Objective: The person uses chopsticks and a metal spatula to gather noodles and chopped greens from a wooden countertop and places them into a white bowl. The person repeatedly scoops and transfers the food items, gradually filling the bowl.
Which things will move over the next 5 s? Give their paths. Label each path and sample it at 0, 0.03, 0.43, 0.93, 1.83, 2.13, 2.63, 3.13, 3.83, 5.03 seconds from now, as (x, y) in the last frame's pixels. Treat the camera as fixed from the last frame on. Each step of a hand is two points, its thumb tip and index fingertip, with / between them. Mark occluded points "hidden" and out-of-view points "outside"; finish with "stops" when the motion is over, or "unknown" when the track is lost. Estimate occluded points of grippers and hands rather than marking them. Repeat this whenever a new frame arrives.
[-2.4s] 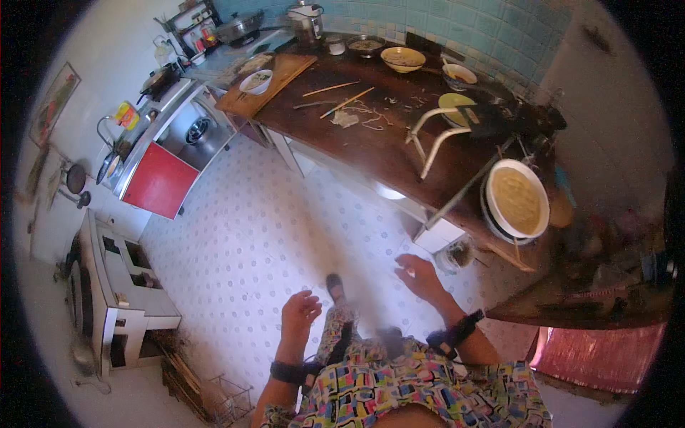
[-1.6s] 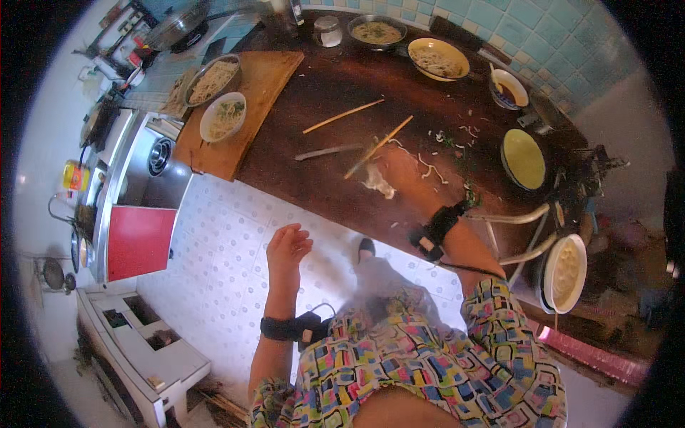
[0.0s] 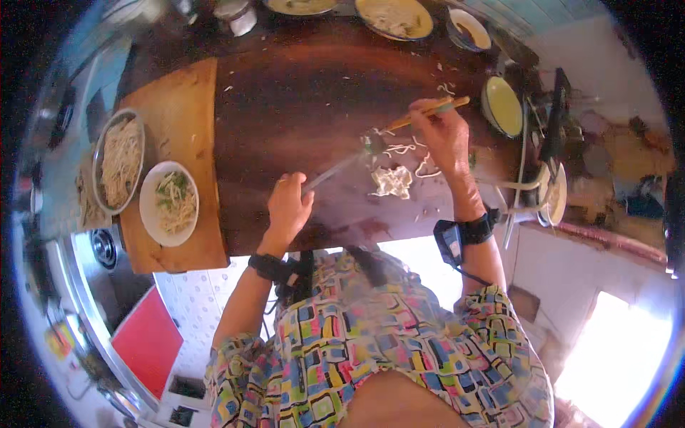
pair of wooden chopsticks: (426, 113) (426, 120) (447, 156) (472, 185) (484, 174) (488, 181) (494, 198) (505, 202) (523, 211) (520, 180)
metal spatula: (338, 168) (338, 168) (324, 173) (297, 212) (332, 174) (342, 167) (358, 169) (379, 168) (414, 166) (423, 159)
loose noodle strands: (398, 149) (398, 149) (398, 149) (398, 149) (376, 145) (367, 142) (378, 156) (394, 159) (426, 159) (440, 146)
chopped greens: (462, 165) (462, 165) (462, 165) (462, 165) (462, 165) (462, 165) (462, 165) (462, 165) (462, 165) (453, 140)
left hand: (311, 192)/(304, 179) (309, 193)/(302, 180) (301, 196)/(293, 193) (267, 234)/(265, 229) (308, 197)/(298, 194) (319, 189)/(312, 184) (328, 184)/(322, 178) (353, 180)/(345, 175) (390, 176)/(383, 170) (405, 170)/(396, 167)
right hand: (413, 113)/(415, 103) (413, 118)/(415, 109) (423, 148)/(424, 144) (442, 179)/(440, 174) (432, 171)/(431, 165) (422, 180)/(422, 170) (443, 198)/(443, 191) (464, 206)/(463, 199) (474, 214)/(479, 208) (465, 197)/(470, 187)

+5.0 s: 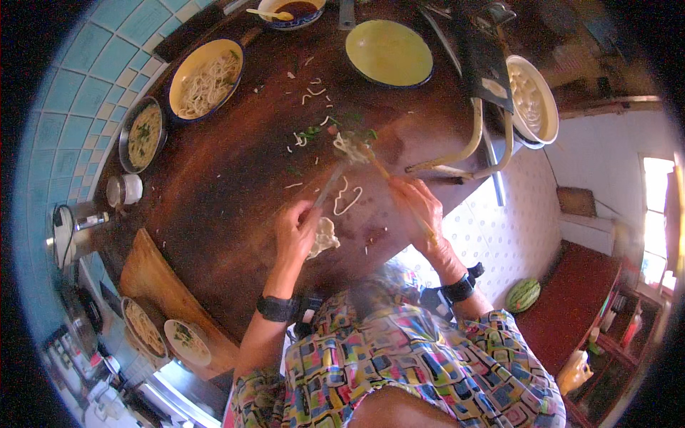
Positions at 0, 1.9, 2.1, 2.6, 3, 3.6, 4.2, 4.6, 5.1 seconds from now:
pair of wooden chopsticks: (396, 187) (204, 316) (210, 307) (381, 234) (347, 249) (419, 201) (385, 220) (365, 187) (382, 186)
metal spatula: (332, 183) (205, 386) (195, 363) (258, 294) (257, 281) (307, 249) (297, 257) (284, 237) (282, 230)
pale flat clump of noodle dough: (322, 236) (322, 236) (322, 236) (322, 236) (285, 239) (267, 250) stops
loose noodle strands: (351, 147) (192, 339) stops
chopped greens: (356, 133) (179, 329) stops
left hand: (319, 210)/(314, 207) (224, 411)/(224, 406) (218, 396)/(217, 389) (251, 326)/(257, 322) (254, 318)/(259, 313) (296, 278)/(300, 274) (282, 293)/(288, 290) (279, 273)/(285, 270) (276, 265)/(281, 262)
right hand: (395, 197)/(394, 182) (200, 310)/(201, 309) (209, 304)/(207, 299) (390, 234)/(383, 224) (353, 249)/(349, 240) (429, 201)/(424, 194) (389, 222)/(384, 214) (355, 189)/(354, 182) (370, 185)/(366, 178)

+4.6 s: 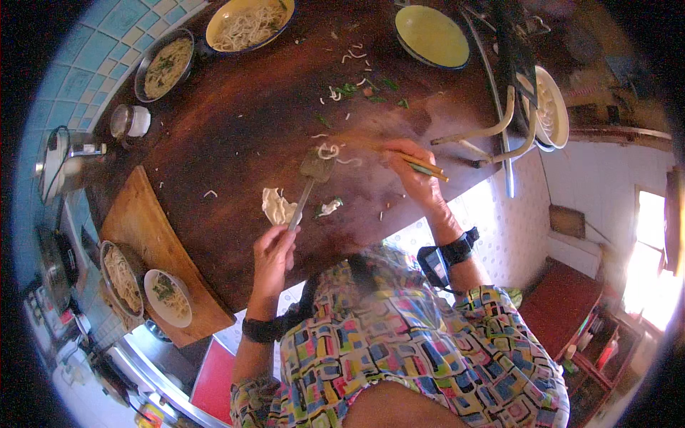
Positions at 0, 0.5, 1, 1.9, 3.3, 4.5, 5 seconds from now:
pair of wooden chopsticks: (398, 156) (417, 157) (399, 118) (419, 170) (207, 298) (367, 188) (348, 190)
metal spatula: (305, 195) (304, 187) (321, 141) (312, 197) (193, 340) (268, 255) (261, 244)
pale flat clump of noodle dough: (278, 207) (278, 207) (278, 207) (278, 207) (278, 207) (285, 206) (269, 195)
left hand: (294, 232)/(299, 231) (292, 223)/(296, 221) (312, 173)/(313, 170) (299, 232)/(302, 229) (214, 370)/(215, 362) (264, 287)/(268, 285) (260, 284)/(264, 278)
right hand: (388, 156)/(387, 149) (406, 153)/(402, 147) (394, 116)/(391, 111) (411, 165)/(407, 157) (207, 294)/(203, 294) (367, 183)/(364, 176) (346, 188)/(341, 182)

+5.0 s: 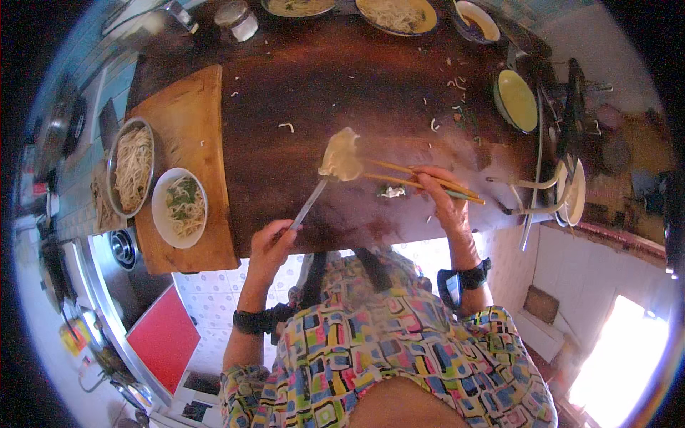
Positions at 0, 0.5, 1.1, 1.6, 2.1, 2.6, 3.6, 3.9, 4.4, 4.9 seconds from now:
pair of wooden chopsticks: (423, 181) (257, 189) (201, 211) (201, 200) (177, 205) (234, 146) (452, 219) (481, 197) (469, 191) (473, 201)
metal spatula: (315, 195) (198, 254) (179, 268) (192, 270) (195, 272) (219, 251) (371, 204) (383, 179) (362, 190) (380, 171)
pale flat clump of noodle dough: (341, 155) (197, 200) (165, 227) (166, 231) (169, 219) stops
left hand: (295, 233)/(299, 230) (205, 296)/(212, 288) (186, 302)/(194, 292) (201, 310)/(210, 299) (204, 312)/(215, 301) (221, 298)/(230, 289) (347, 229)/(349, 232) (358, 207)/(362, 208) (337, 218)/(340, 220) (357, 198)/(362, 200)
right hand: (424, 178)/(417, 172) (251, 188)/(245, 179) (193, 217)/(189, 207) (185, 201)/(190, 196) (169, 210)/(168, 206) (220, 149)/(217, 140) (453, 216)/(448, 210) (480, 189)/(477, 185) (467, 184)/(463, 182) (463, 188)/(462, 184)

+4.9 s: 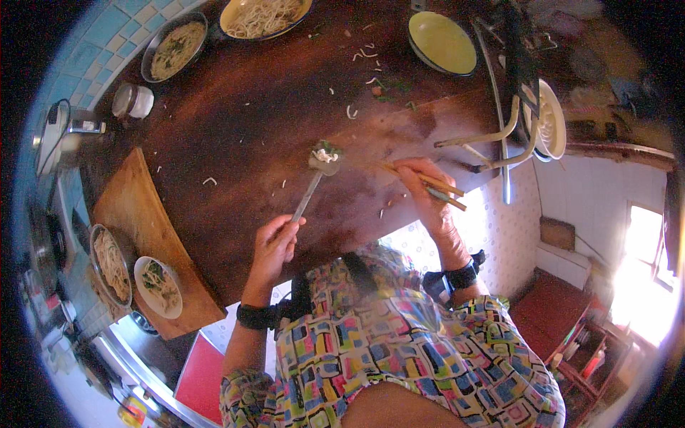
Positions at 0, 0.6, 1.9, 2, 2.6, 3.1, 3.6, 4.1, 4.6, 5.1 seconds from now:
pair of wooden chopsticks: (420, 183) (427, 161) (408, 111) (398, 105) (431, 108) (445, 119) (447, 138) (445, 138) (448, 143) (455, 143)
metal spatula: (311, 186) (326, 166) (319, 139) (317, 133) (346, 118) (346, 128) (363, 125) (372, 123) (373, 139) (377, 132)
left hand: (297, 223)/(305, 222) (312, 201)/(319, 203) (308, 176)/(315, 178) (308, 168)/(314, 168) (332, 148)/(337, 151) (327, 159)/(332, 163) (347, 156)/(351, 159) (357, 150)/(361, 152) (353, 166)/(357, 169) (358, 160)/(363, 164)
right hand: (401, 174)/(401, 168) (415, 151)/(415, 148) (399, 107)/(400, 103) (386, 101)/(386, 95) (423, 100)/(424, 98) (439, 110)/(440, 107) (433, 127)/(436, 122) (430, 125)/(433, 118) (441, 141)/(445, 135) (444, 133)/(448, 130)

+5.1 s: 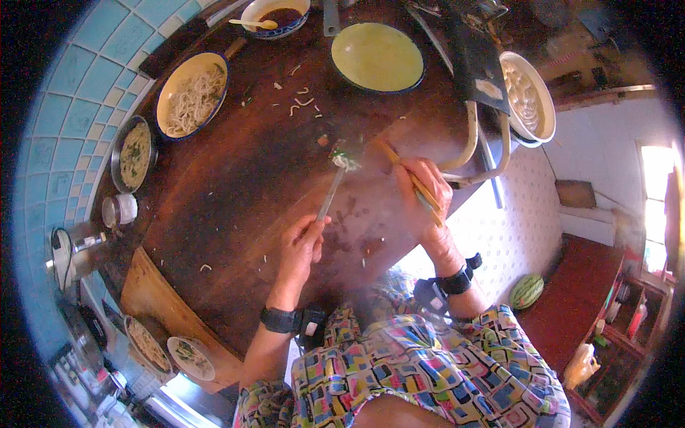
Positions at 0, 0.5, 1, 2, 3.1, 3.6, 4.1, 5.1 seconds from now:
pair of wooden chopsticks: (412, 180) (412, 182) (379, 164) (349, 104) (319, 86) (334, 73) (329, 74) (331, 101)
metal spatula: (334, 185) (324, 192) (314, 169) (288, 158) (274, 143) (275, 125) (281, 117) (282, 124)
left hand: (321, 222)/(329, 221) (313, 229)/(315, 226) (308, 206)/(314, 204) (286, 190)/(294, 189) (275, 180)/(282, 177) (273, 158)/(281, 157) (280, 150)/(287, 151) (281, 160)/(288, 158)
right hand: (396, 173)/(400, 167) (399, 173)/(401, 166) (361, 152)/(361, 145) (336, 100)/(338, 93) (306, 85)/(308, 79) (321, 70)/(323, 65) (318, 68)/(320, 65) (314, 94)/(317, 89)

